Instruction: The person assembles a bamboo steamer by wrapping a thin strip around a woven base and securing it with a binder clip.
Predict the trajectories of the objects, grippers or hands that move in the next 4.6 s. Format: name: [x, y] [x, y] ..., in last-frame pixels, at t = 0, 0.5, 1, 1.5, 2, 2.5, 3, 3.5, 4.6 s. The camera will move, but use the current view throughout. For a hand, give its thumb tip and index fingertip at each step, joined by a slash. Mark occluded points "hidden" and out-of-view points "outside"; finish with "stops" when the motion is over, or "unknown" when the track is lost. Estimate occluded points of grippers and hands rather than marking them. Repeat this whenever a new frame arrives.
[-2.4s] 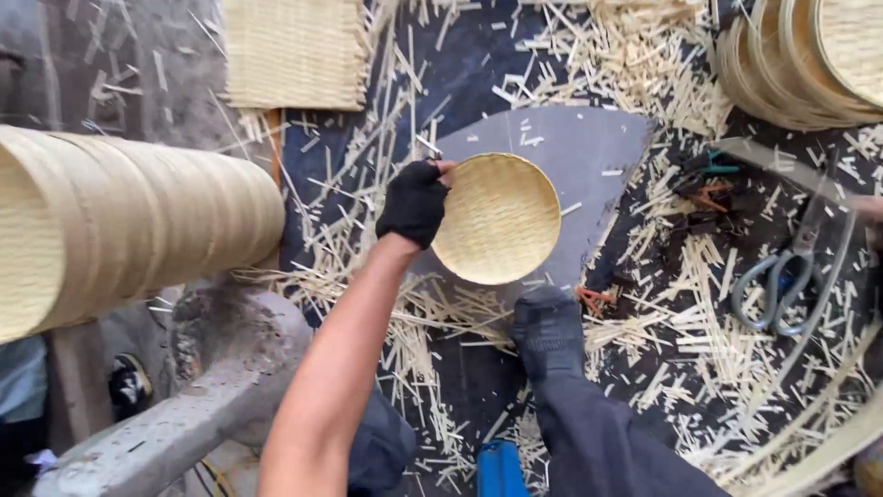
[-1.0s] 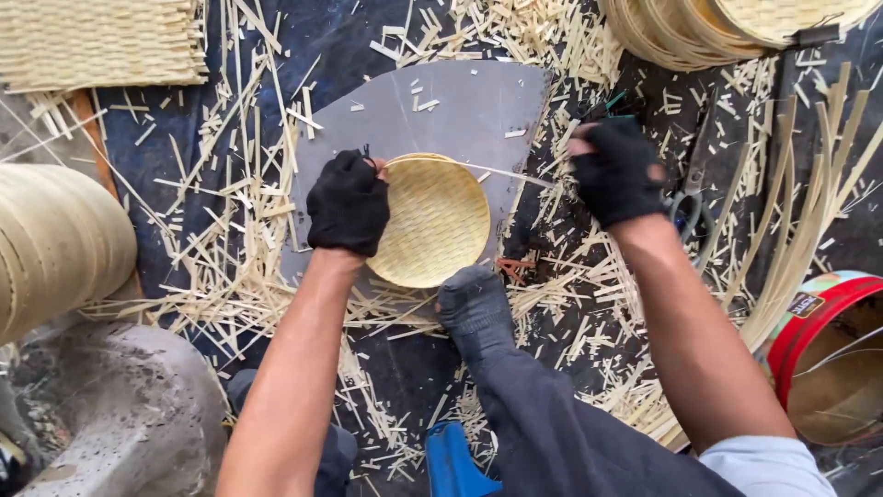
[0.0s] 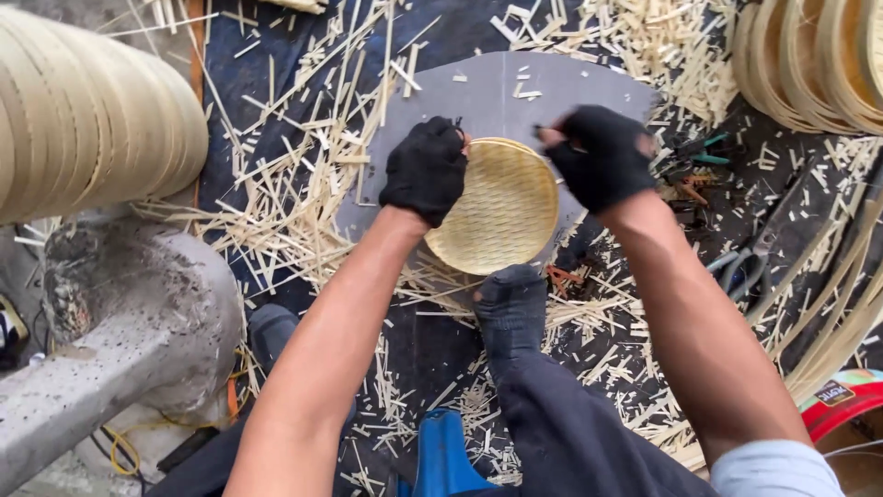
thin bamboo rim strip: [521, 144] [479, 139] [476, 143] [670, 146] [539, 167] [495, 135] [518, 143] [504, 137] [502, 130]
black binder clip: [539, 133] [490, 132] [485, 139] hidden hidden hidden hidden hidden [485, 262]
left hand: [460, 147]/[462, 145] [465, 143]/[463, 142] [465, 147]/[465, 143] [471, 168]/[449, 127] [476, 143]/[474, 132] [452, 165]/[443, 154] [480, 147]/[482, 134] [464, 156]/[464, 147] [471, 160]/[467, 152]
right hand: [555, 133]/[563, 136] [495, 146]/[498, 129] [492, 147]/[491, 138] [565, 135]/[558, 132] [550, 187]/[557, 175] [526, 135]/[532, 134] [539, 162]/[544, 157] [535, 154]/[542, 157] [543, 141]/[548, 144]

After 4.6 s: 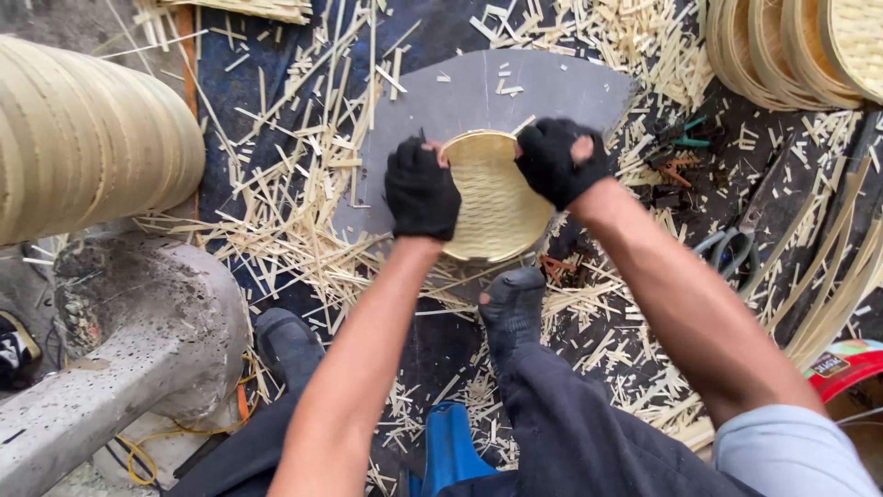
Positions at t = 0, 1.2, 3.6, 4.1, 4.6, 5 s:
round woven bamboo tray: [491, 196] [501, 196] [499, 238] [491, 222] stops
thin bamboo rim strip: [486, 133] [506, 131] [476, 192] [474, 178] stops
right hand: [526, 140]/[531, 144] [541, 151]/[545, 149] [485, 199]/[496, 190] [500, 196]/[507, 186] [505, 201]/[499, 181] [506, 212]/[492, 188]

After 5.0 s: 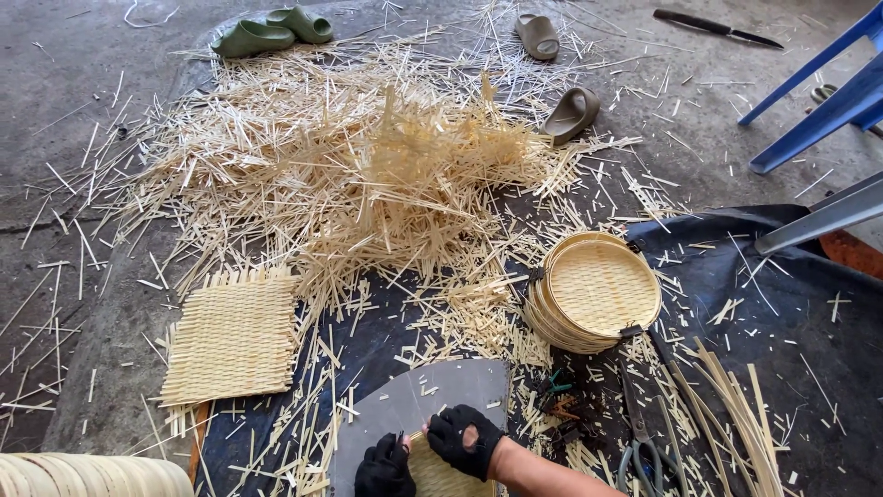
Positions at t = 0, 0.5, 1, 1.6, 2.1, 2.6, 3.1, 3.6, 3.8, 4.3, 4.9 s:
round woven bamboo tray: [446, 472] [444, 479] [436, 476] [434, 464] [434, 463] [432, 461] [433, 454] [410, 459] [413, 459] [428, 446] [424, 433]
thin bamboo rim strip: [418, 433] [409, 438] [422, 421] [407, 419] [435, 410] [438, 407] [404, 411] [399, 416] [402, 416] [419, 404] [413, 397]
black binder clip: hidden hidden hidden hidden [418, 412] [421, 408] hidden hidden hidden hidden [444, 466]
left hand: [403, 457]/[406, 434] [397, 460]/[402, 435] [400, 442]/[396, 433] [402, 427]/[400, 422] outside/[383, 439] outside/[376, 445] [383, 470]/[376, 468] [379, 430]/[378, 422] [388, 433]/[386, 431] [389, 435]/[391, 431] [380, 425]/[381, 415]
right hand: [442, 448]/[426, 430] [427, 442]/[427, 435] [442, 443]/[445, 424] [424, 421]/[409, 402] [484, 475]/[451, 410] [489, 474]/[463, 407] [426, 386]/[427, 368] [416, 420]/[407, 414] [420, 416]/[416, 417] [454, 400]/[446, 398] [448, 386]/[439, 384]

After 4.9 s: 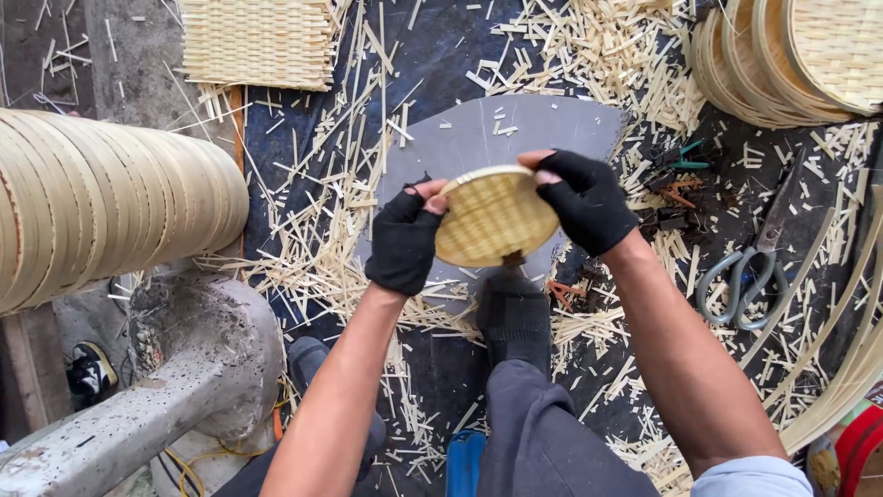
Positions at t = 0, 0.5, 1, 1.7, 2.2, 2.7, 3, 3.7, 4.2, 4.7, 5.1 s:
round woven bamboo tray: [497, 217] [495, 232] [502, 204] [492, 234] [497, 239] [490, 247] [507, 244] [525, 261] [492, 223] stops
thin bamboo rim strip: [491, 170] [483, 194] [499, 152] [486, 187] [481, 197] [492, 218] [525, 212] [518, 234] [499, 164] stops
black binder clip: [513, 258] [507, 266] [469, 257] hidden hidden [452, 237] [492, 222] [526, 247] [466, 170] [479, 161] [478, 163]
left hand: [443, 197]/[446, 183] [470, 203]/[476, 193] [455, 192]/[454, 170] [466, 199]/[467, 183] [471, 208]/[471, 196] [402, 183]/[438, 173] [465, 238]/[478, 211] [502, 248]/[514, 230] [450, 196]/[441, 170] [458, 266]/[434, 184] [456, 264]/[435, 181]
right hand: [544, 165]/[532, 158] [506, 188]/[500, 184] [528, 186]/[523, 177] [507, 191]/[499, 187] [499, 197]/[491, 177] [527, 218]/[520, 206] [564, 216]/[556, 203] [550, 246]/[537, 228] [546, 183]/[541, 165] [548, 239]/[521, 162] [547, 236]/[522, 163]

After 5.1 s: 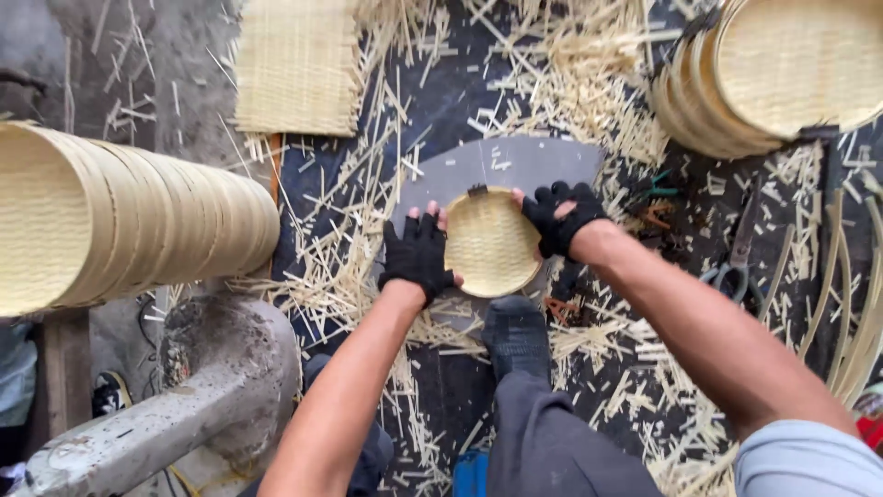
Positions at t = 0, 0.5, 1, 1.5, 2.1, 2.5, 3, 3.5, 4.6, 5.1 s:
round woven bamboo tray: [490, 242] [498, 248] [473, 236] [481, 250] [490, 245] [502, 246] [495, 226] [484, 232] [475, 228] [471, 237]
thin bamboo rim strip: [498, 189] [504, 193] [465, 183] [464, 199] [472, 196] [490, 199] [495, 175] [482, 176] [477, 175] [472, 184]
black binder clip: [477, 191] [482, 192] [488, 185] hidden hidden hidden [553, 226] [540, 232] [517, 258] [455, 288]
left hand: [461, 281]/[440, 207] [467, 274]/[463, 198] [424, 228]/[418, 206] [448, 219]/[443, 209] [448, 204]/[453, 198] [470, 200]/[474, 200] [450, 200]/[454, 195] [438, 197]/[442, 192] [431, 210]/[427, 204] [420, 220]/[420, 201]
right hand: [541, 253]/[515, 189] [544, 246]/[521, 180] [514, 223]/[512, 200] [488, 210]/[477, 195] [491, 196]/[488, 190] [508, 200]/[514, 198] [542, 180]/[543, 186] [521, 192]/[525, 195] [522, 215]/[524, 218] [506, 260]/[519, 265]

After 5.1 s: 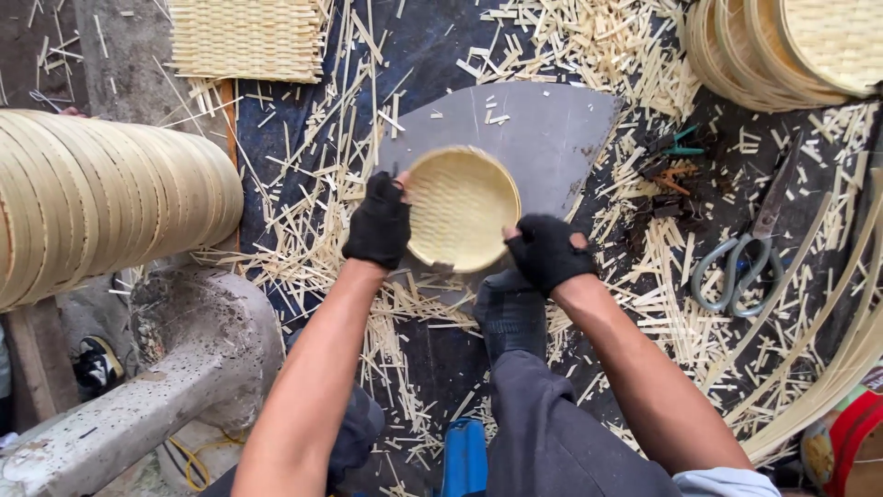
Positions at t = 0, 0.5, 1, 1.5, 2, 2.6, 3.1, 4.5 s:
round woven bamboo tray: [459, 210] [465, 222] [463, 219] [476, 232] [477, 206] [459, 203] [449, 217] [456, 223]
thin bamboo rim strip: [459, 148] [460, 163] [459, 161] [479, 181] [476, 133] [457, 140] [438, 155] [438, 167]
black binder clip: [443, 268] [434, 274] [432, 270] [427, 258] [421, 247] hidden hidden hidden
left hand: [400, 192]/[399, 169] [421, 194]/[434, 162] [437, 174]/[431, 159] [456, 187]/[459, 178] [400, 178]/[407, 172] [418, 176]/[408, 164] [405, 182]/[412, 162] [419, 176]/[423, 177]
right hand: [499, 236]/[513, 240] [485, 178]/[477, 172] [491, 180]/[480, 163] [507, 182]/[510, 181] [533, 168]/[528, 164] [510, 201]/[525, 206] [469, 170]/[467, 151] [457, 167]/[468, 165]

